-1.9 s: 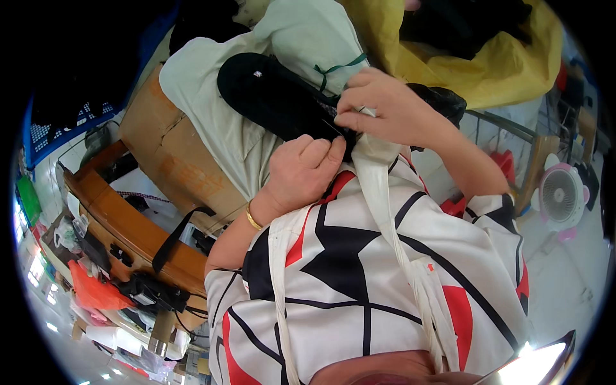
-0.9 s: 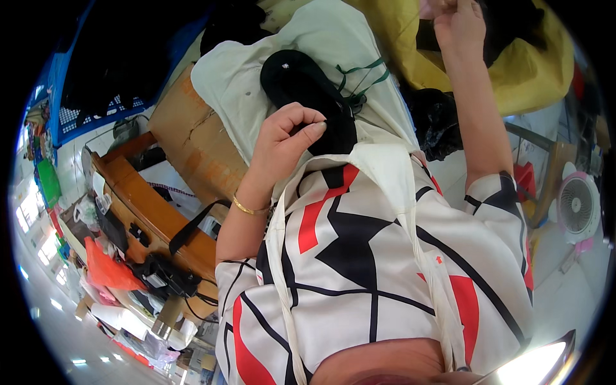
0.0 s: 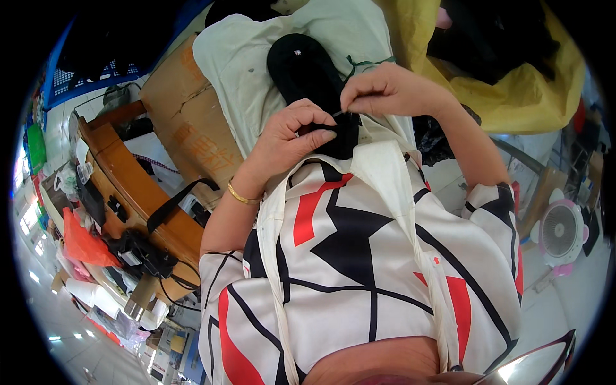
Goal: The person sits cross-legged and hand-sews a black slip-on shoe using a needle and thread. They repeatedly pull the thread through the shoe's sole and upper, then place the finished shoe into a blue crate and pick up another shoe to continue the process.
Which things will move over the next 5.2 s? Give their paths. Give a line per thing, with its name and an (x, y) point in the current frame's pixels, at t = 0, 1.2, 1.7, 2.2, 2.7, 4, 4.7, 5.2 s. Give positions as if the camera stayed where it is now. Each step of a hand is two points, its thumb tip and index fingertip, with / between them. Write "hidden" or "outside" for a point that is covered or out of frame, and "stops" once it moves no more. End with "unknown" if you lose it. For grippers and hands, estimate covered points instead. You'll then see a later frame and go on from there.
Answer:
black slip-on shoe: (313, 91) (311, 92) (310, 89) (323, 80) (332, 90) (334, 93) (329, 86) (325, 81)
needle with black thread: (338, 114) (339, 126) (334, 125) (365, 128) (555, 198) (378, 122) (373, 127) (358, 117)
left hand: (330, 139)/(331, 128) (329, 139)/(334, 129) (334, 134)/(334, 127) (360, 110)/(361, 105) (364, 112)/(364, 104) (364, 124)/(362, 114) (359, 137)/(369, 127) (360, 141)/(370, 127)
right hand: (354, 107)/(348, 107) (350, 122)/(346, 126) (341, 129)/(311, 89) (366, 154)/(365, 148) (588, 215)/(586, 212) (395, 136)/(388, 124) (385, 133)/(382, 130) (372, 120)/(377, 108)

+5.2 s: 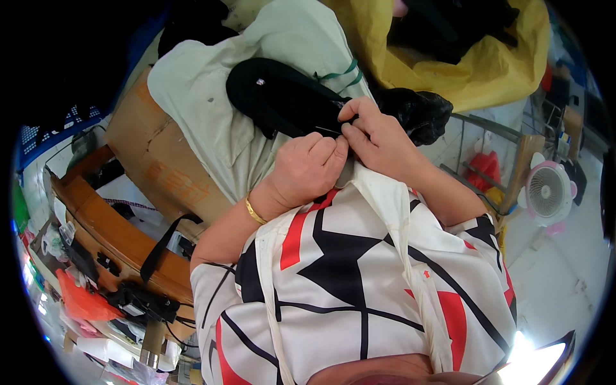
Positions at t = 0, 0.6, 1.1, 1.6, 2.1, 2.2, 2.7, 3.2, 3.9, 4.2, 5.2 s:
black slip-on shoe: (291, 100) (293, 103) (300, 107) (302, 108) (316, 112) (318, 117) (303, 84) (249, 126) (251, 144) (254, 147) (249, 140)
needle with black thread: (330, 131) (331, 132) (326, 57) (388, 37) (426, 40) (466, 25) (548, 80) (255, 44) (243, 70) (244, 76) (242, 103)
left hand: (337, 155)/(345, 141) (334, 159)/(346, 142) (337, 144)/(337, 135) (335, 144)/(336, 137) (320, 115)/(324, 95) (330, 108)/(350, 85) (305, 15)/outside (209, 82)/(212, 66) (215, 83)/(221, 80) (220, 81)/(224, 85) (218, 77)/(224, 86)
right hand: (345, 132)/(348, 118) (339, 133)/(348, 128) (320, 39)/(322, 55) outside outside (522, 18)/(506, 19) (571, 123)/(568, 119) (254, 61)/(246, 41) (238, 82)/(231, 83) (241, 87)/(235, 82) (259, 125)/(261, 115)

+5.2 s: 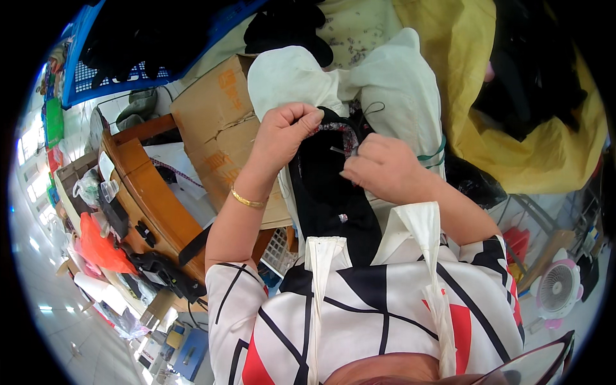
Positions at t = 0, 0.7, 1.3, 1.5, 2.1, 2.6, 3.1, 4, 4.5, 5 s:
needle with black thread: (339, 151) (333, 116) (334, 129) (335, 130) (343, 128) (340, 128) (336, 127) (424, 159) (423, 266) (344, 112)
left hand: (321, 113)/(322, 121) (324, 115)/(325, 123) (323, 115)/(327, 120) (324, 123)/(326, 121) (325, 127)/(328, 123) (322, 128)/(327, 122) (323, 126)/(327, 121) (319, 122)/(316, 130) (333, 120)/(317, 121) (337, 118)/(327, 117)
right hand: (349, 177)/(355, 171) (348, 137)/(342, 131) (345, 135)/(352, 133) (346, 137)/(352, 132) (357, 138)/(356, 135) (356, 136)/(349, 127) (355, 134)/(347, 126) (437, 144)/(426, 152) (451, 310)/(442, 312) (360, 120)/(357, 115)

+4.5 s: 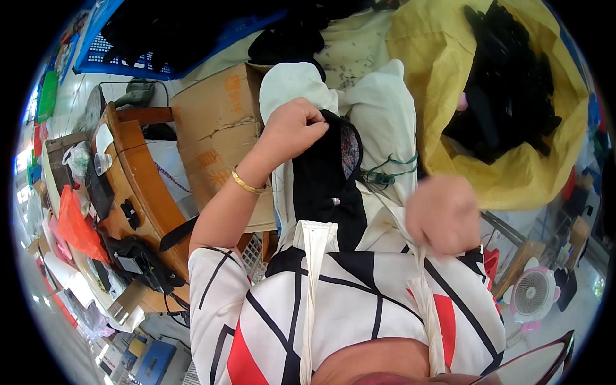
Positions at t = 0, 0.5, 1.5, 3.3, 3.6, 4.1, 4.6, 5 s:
needle with black thread: (409, 210) (340, 119) (349, 131) (346, 125) (339, 117) (345, 119) (341, 124) (369, 86)
left hand: (330, 125)/(316, 125) (333, 124)/(325, 123) (341, 143)/(341, 138) (336, 147)/(341, 139) (336, 148)/(341, 141) (331, 140)/(336, 135) (329, 137)/(330, 133) (329, 140)/(330, 136)
right hand: (437, 245)/(430, 248) (351, 127)/(349, 124) (357, 139)/(358, 134) (351, 132)/(356, 130) (345, 124)/(351, 123) (349, 113)/(351, 114) (348, 128)/(350, 126) (365, 85)/(364, 94)

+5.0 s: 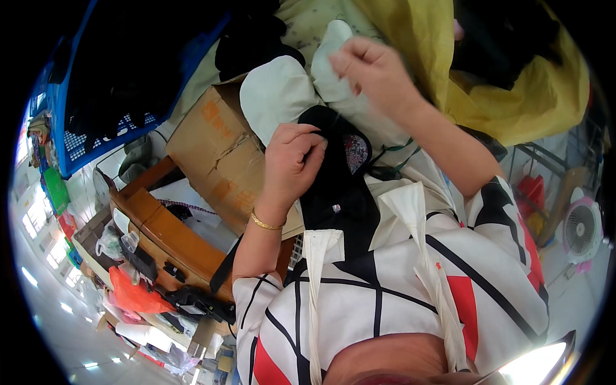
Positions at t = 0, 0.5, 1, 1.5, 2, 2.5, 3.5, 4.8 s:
needle with black thread: (335, 67) (314, 127) (358, 43) (384, 27) outside (356, 69) (407, 84) (464, 43)
left hand: (320, 143)/(319, 140) (318, 141)/(316, 138) (316, 133)/(318, 120) (316, 129)/(323, 119) (322, 82)/(313, 120) (311, 122)/(303, 127) (293, 84)/(298, 92) (304, 135)/(297, 134)
right hand: (328, 71)/(335, 79) (322, 120)/(326, 113) (385, 2)/(377, 9) (385, 10)/(386, 6) outside (367, 72)/(363, 71) (431, 58)/(424, 60) outside/(475, 5)

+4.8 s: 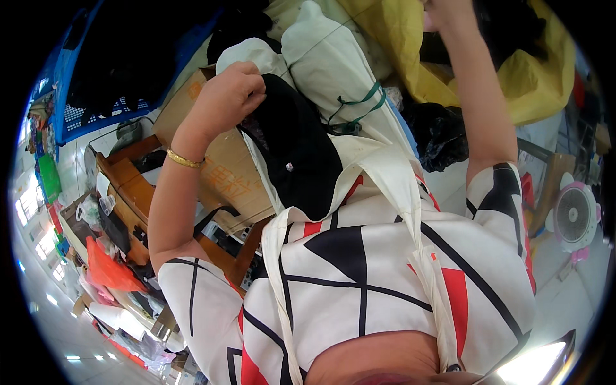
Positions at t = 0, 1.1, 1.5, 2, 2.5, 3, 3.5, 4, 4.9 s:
needle with black thread: (404, 3) (309, 60) (264, 72) (265, 70) (267, 69) (266, 70) (275, 75) (286, 80) (279, 92)
left hand: (261, 91)/(255, 89) (247, 85)/(248, 89) (251, 81)/(251, 84) (254, 77)/(254, 80) (255, 77)/(255, 79) (256, 75)/(256, 78) (255, 97)/(255, 82) (264, 100)/(273, 95) (267, 98)/(279, 95)
right hand: outside (318, 84)/(330, 74) (266, 82)/(288, 75) (266, 84)/(286, 77) (268, 81)/(289, 77) (269, 82)/(289, 77) (280, 89)/(277, 76) (285, 93)/(285, 87) (288, 98)/(291, 88)

